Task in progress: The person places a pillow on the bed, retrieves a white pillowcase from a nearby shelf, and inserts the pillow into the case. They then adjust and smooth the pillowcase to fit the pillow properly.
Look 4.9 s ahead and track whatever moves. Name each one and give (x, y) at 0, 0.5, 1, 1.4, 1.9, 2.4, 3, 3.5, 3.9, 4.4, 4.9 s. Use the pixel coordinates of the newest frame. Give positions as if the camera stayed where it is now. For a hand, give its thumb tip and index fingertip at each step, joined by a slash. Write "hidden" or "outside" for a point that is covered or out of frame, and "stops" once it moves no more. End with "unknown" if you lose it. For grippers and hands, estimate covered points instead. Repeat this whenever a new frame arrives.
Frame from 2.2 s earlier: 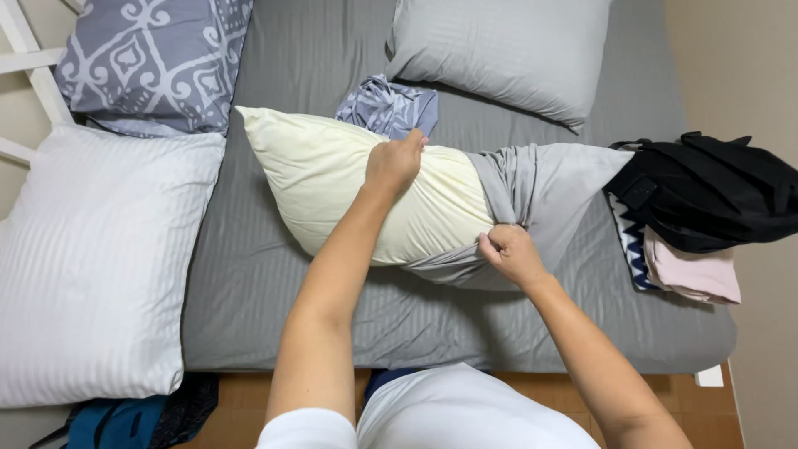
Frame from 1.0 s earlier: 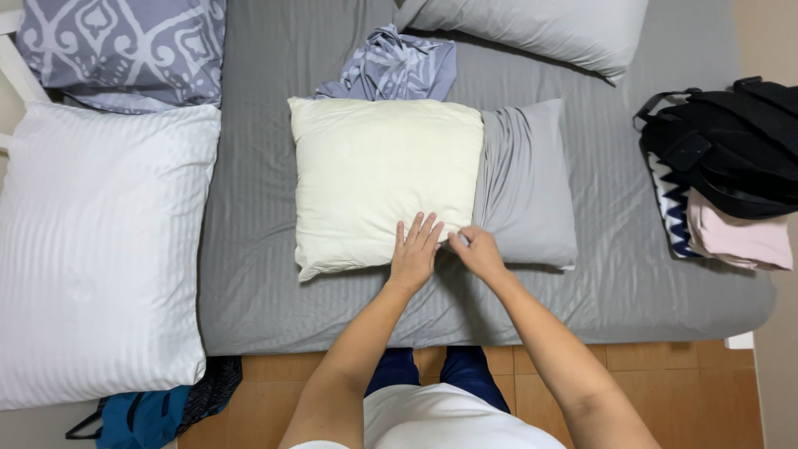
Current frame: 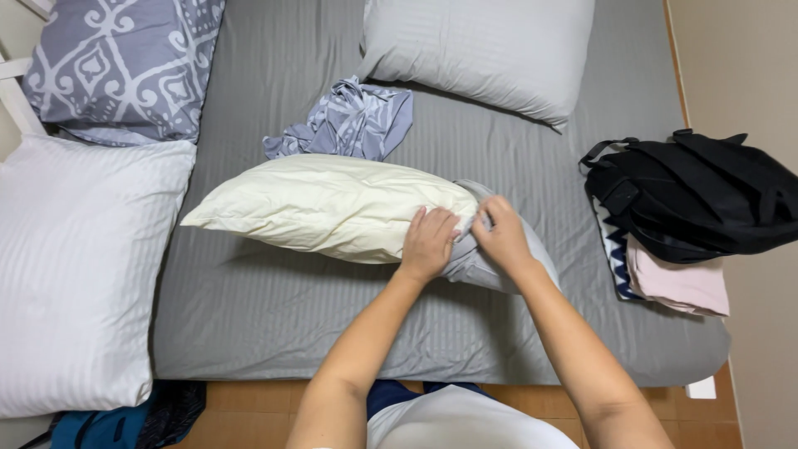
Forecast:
cream pillow: (355, 210) (343, 206) (353, 185) (354, 195) (365, 238) (375, 281) (377, 271) (377, 271) (377, 271) (377, 271) (396, 263)
plain gray pillowcase: (505, 249) (485, 227) (520, 240) (512, 215) (506, 206) stops
left hand: (456, 234)/(456, 218) (433, 193)/(430, 193) (426, 151)/(420, 150) (418, 157)/(416, 156) (429, 237)/(428, 237) (408, 310)/(399, 295) (397, 290)/(396, 269) (392, 218)/(384, 200) (344, 222)/(329, 207) (326, 292)/(323, 272) (324, 303)/(332, 317)
right hand: (476, 218)/(483, 212) (435, 253)/(450, 251) (524, 246)/(530, 248) (503, 239)/(517, 199) (509, 277)/(503, 251) (430, 316)/(431, 299) (396, 289)/(396, 265) (446, 234)/(451, 219) (431, 232)/(439, 218) (392, 308)/(403, 291) (442, 327)/(428, 331)

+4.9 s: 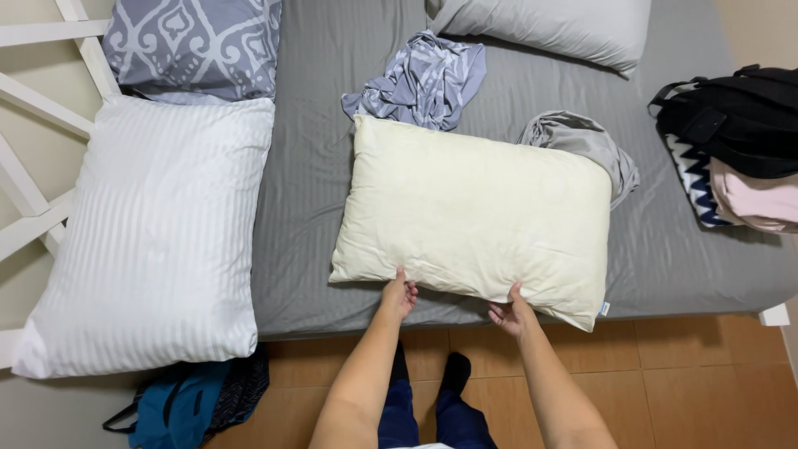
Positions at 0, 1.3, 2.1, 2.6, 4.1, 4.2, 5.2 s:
cream pillow: (474, 218) (468, 225) (453, 205) stops
lavender patterned pillowcase: (421, 84) (421, 84) (421, 84) (421, 84) (427, 93) (426, 93) (516, 134)
left hand: (400, 264)/(409, 278) (443, 182)/(435, 180) (433, 168)/(424, 154) (449, 197)/(433, 181) (418, 172)/(426, 182) (415, 169)/(424, 179) (440, 158)/(435, 157)
right hand: (517, 281)/(500, 288) (487, 179)/(495, 170) (465, 161)/(468, 148) (477, 200)/(479, 182) (443, 135)/(449, 134) (442, 134)/(446, 142) (591, 133)/(593, 115)

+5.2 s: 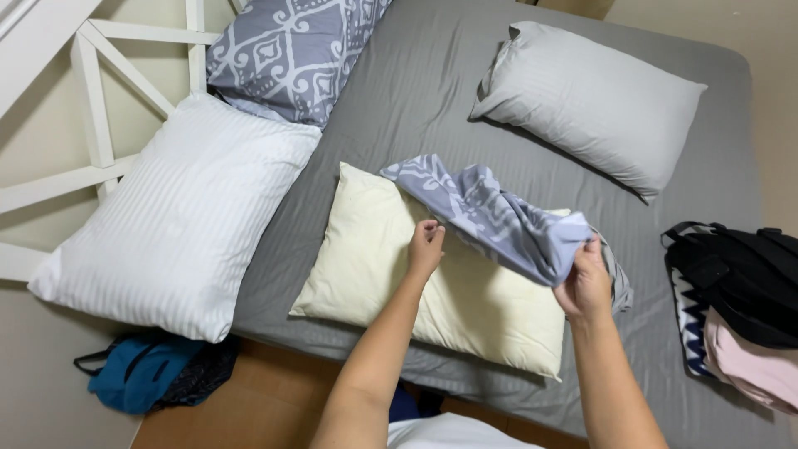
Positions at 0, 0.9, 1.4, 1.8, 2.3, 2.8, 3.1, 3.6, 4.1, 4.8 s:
lavender patterned pillowcase: (499, 222) (459, 265) (436, 278) (458, 309) (466, 319) (428, 323) (416, 317) (401, 310) (392, 304) (364, 246)
left hand: (442, 224)/(438, 222) (439, 310)/(440, 310) (411, 276)/(414, 270) (424, 333)/(443, 319) (418, 319)/(428, 322) (332, 305)/(331, 324) (326, 283)/(317, 286) (308, 261)/(307, 273) (365, 254)/(364, 247) (236, 181)/(220, 171)
right hand: (573, 241)/(579, 226) (442, 293)/(441, 289) (448, 287)/(452, 287) (444, 312)/(435, 292) (432, 351)/(417, 328) (450, 288)/(449, 274) (445, 244)/(439, 237) (411, 272)/(417, 259) (364, 256)/(370, 225) (423, 211)/(425, 221)

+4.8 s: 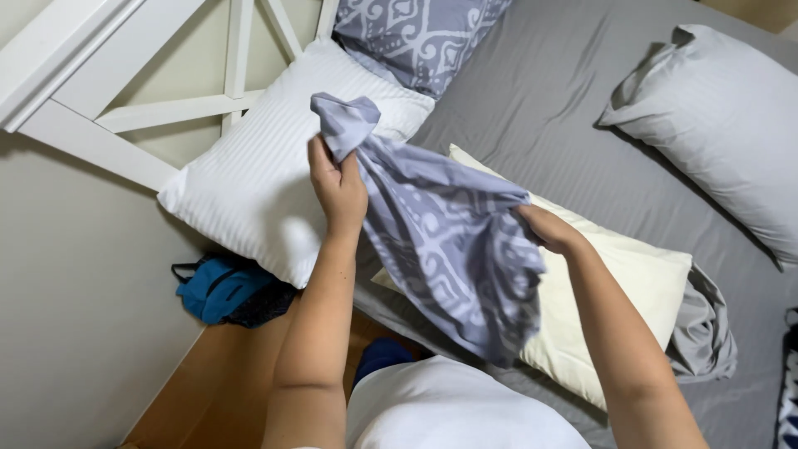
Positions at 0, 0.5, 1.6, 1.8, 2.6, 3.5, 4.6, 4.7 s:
cream pillow: (555, 274) (555, 274) (555, 274) (555, 274) (524, 293) (511, 287) stops
lavender patterned pillowcase: (449, 237) (374, 118) (352, 97) (353, 99) (356, 91) (477, 206) (608, 321) (633, 341)
left hand: (350, 145)/(337, 131) (317, 14)/(306, 1) (418, 126)/(420, 120) (422, 153)/(422, 132) (427, 138)/(423, 141) (451, 255)/(481, 225) (589, 375)/(596, 372) (588, 424)/(589, 419)
right hand: (515, 211)/(511, 220) (456, 131)/(436, 141) (432, 159)/(451, 144) (438, 151)/(435, 159) (456, 206)/(475, 210) (600, 242)/(585, 240) (630, 395)/(607, 375) (633, 388)/(605, 372)

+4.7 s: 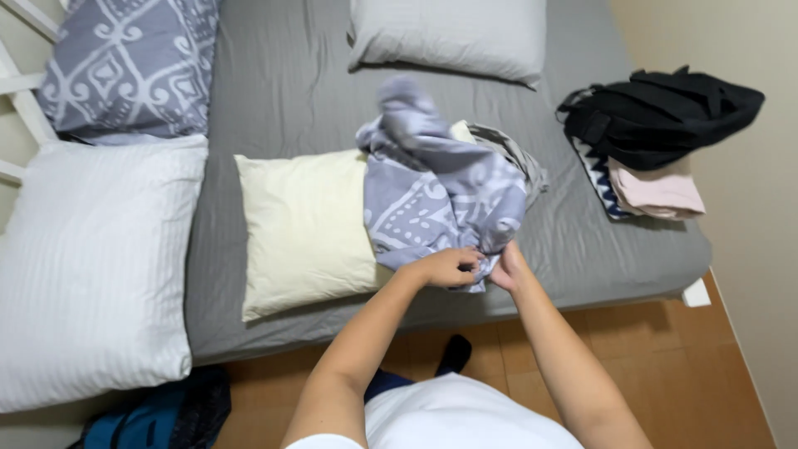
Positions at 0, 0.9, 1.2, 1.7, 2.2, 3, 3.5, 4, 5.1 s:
lavender patterned pillowcase: (443, 193) (573, 174) (519, 174) (583, 137) stops
left hand: (474, 276)/(474, 273) (524, 163)/(531, 155) (488, 191)/(476, 180) (443, 273)/(436, 260) (405, 439)/(397, 431) outside outside outside outside
right hand: (494, 230)/(474, 235) (628, 164)/(646, 154) (541, 184)/(542, 168) (448, 257)/(433, 256) (407, 411)/(372, 418) outside outside outside outside

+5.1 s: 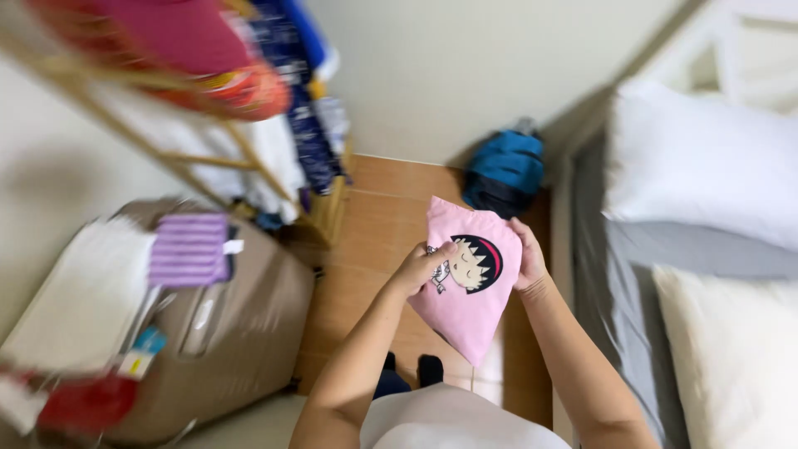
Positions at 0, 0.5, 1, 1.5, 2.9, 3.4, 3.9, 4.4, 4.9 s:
pink cartoon-print shirt: (468, 272) (604, 391) outside outside outside outside outside outside outside
left hand: (454, 246)/(459, 251) (637, 390)/(645, 390) outside outside outside outside outside outside outside
right hand: (510, 223)/(483, 224) outside/(671, 425) outside outside outside outside outside outside outside

